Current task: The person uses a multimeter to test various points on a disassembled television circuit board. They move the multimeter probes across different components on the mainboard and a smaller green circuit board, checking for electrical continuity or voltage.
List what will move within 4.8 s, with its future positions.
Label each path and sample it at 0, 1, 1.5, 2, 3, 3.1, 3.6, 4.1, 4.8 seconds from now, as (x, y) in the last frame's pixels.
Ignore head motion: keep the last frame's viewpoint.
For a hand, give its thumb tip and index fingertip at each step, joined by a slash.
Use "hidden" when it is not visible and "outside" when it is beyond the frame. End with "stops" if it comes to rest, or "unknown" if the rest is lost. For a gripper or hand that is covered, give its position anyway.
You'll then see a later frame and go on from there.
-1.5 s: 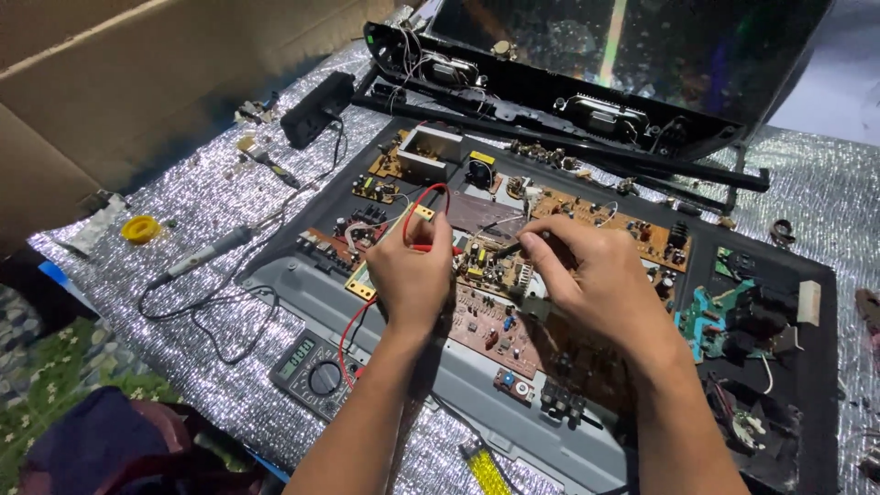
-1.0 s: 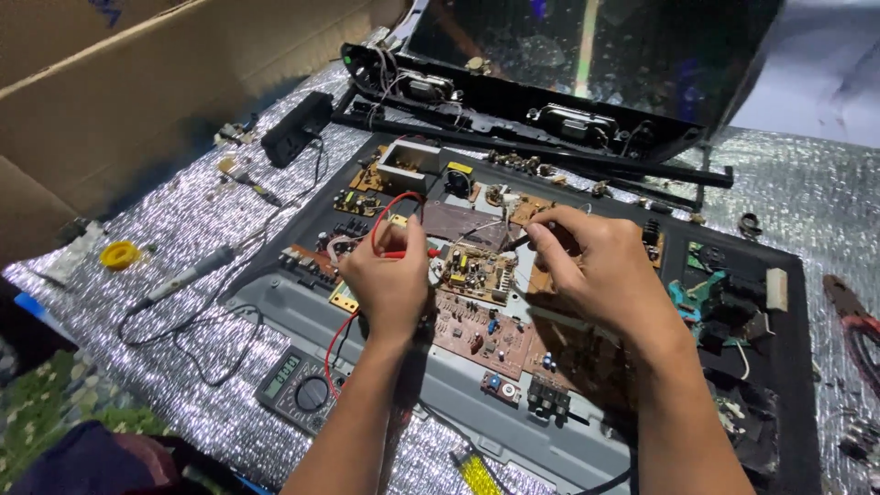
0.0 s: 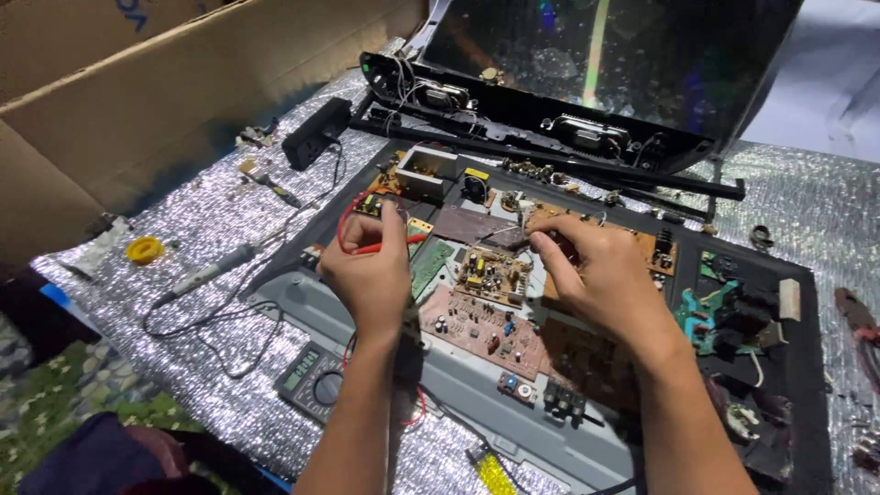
red multimeter probe: (385, 246) (294, 249) (227, 363) outside (262, 281) (266, 284) (284, 263) (284, 256) (305, 238)
black multimeter probe: (531, 242) (547, 231) (491, 272) (382, 329) (336, 229) (341, 229) (355, 217) (350, 224) (350, 226)
left hand: (390, 211)/(395, 244) (286, 210)/(304, 241) (215, 315)/(238, 371) (14, 477)/outside (267, 249)/(276, 270) (269, 254)/(279, 276) (283, 240)/(295, 260) (289, 236)/(298, 256) (314, 228)/(319, 240)
right hand: (534, 235)/(525, 229) (558, 234)/(544, 225) (511, 281)/(496, 271) (396, 344)/(380, 326) (335, 236)/(338, 230) (334, 237)/(339, 230) (344, 225)/(350, 218) stops

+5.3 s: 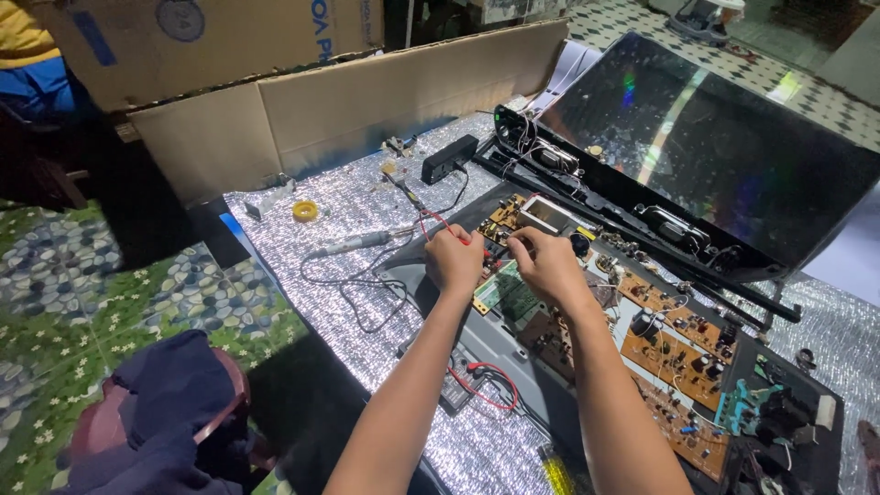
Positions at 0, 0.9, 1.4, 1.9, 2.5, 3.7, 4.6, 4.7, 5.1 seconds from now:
red multimeter probe: (463, 241) (463, 236) (462, 241) (460, 244) (432, 247) (441, 251) (438, 243) stops
left hand: (471, 237)/(472, 247) (471, 235)/(471, 245) (475, 233)/(472, 247) (469, 243)/(468, 259) (440, 239)/(442, 253) (451, 245)/(451, 256) (454, 235)/(455, 257) stops

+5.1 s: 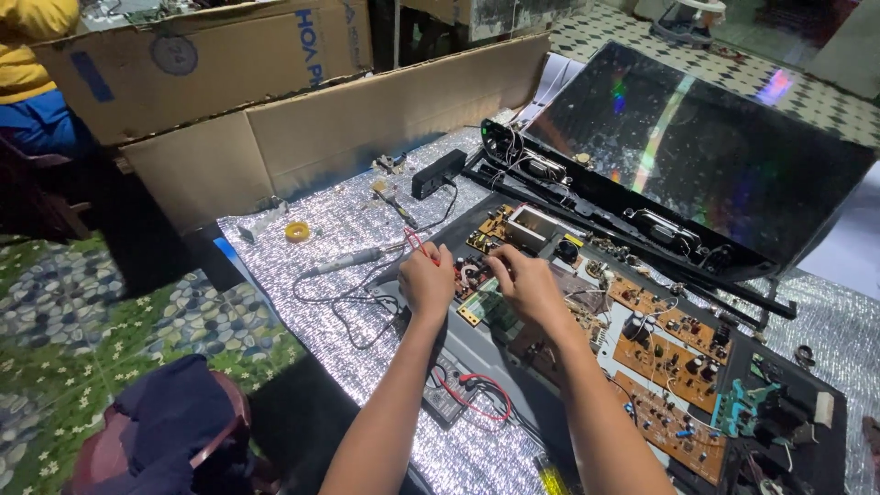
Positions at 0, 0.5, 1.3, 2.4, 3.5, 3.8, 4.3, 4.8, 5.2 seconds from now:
red multimeter probe: (425, 256) (426, 255) (437, 212) (467, 209) stops
black multimeter probe: (490, 260) (524, 247) (537, 211) (517, 206) (501, 210) stops
left hand: (440, 251)/(443, 272) (440, 245)/(441, 268) (445, 206)/(448, 218) (471, 206)/(472, 216) stops
right hand: (489, 263)/(487, 264) (525, 247)/(520, 247) (537, 210)/(534, 207) (518, 201)/(518, 201) (502, 200)/(501, 202) stops

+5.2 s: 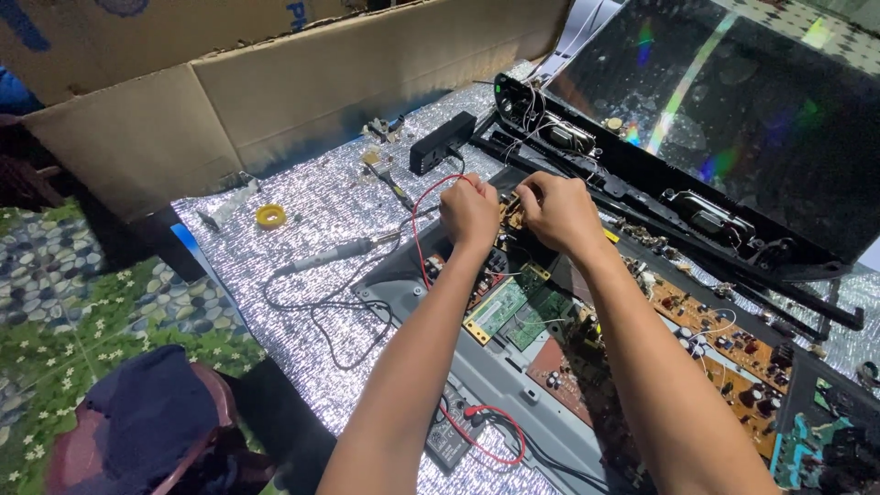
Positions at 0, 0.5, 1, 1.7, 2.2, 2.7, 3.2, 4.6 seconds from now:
red multimeter probe: (481, 191) (481, 191) (479, 188) (480, 186) (484, 184) (494, 193) (501, 212) (498, 203)
black multimeter probe: (517, 199) (515, 200) (517, 198) (523, 198) (538, 194) (540, 200) (536, 205) (534, 209)
left hand: (482, 189)/(486, 201) (481, 191)/(487, 204) (480, 190)/(485, 206) (485, 190)/(489, 204) (493, 188)/(495, 205) (504, 180)/(502, 202) (512, 199)/(506, 222) (513, 195)/(503, 216)
right hand: (518, 191)/(517, 192) (520, 189)/(517, 189) (518, 194)/(517, 192) (522, 191)/(523, 190) (539, 185)/(536, 185) (546, 191)/(542, 191) (541, 197)/(537, 192) (539, 203)/(535, 198)

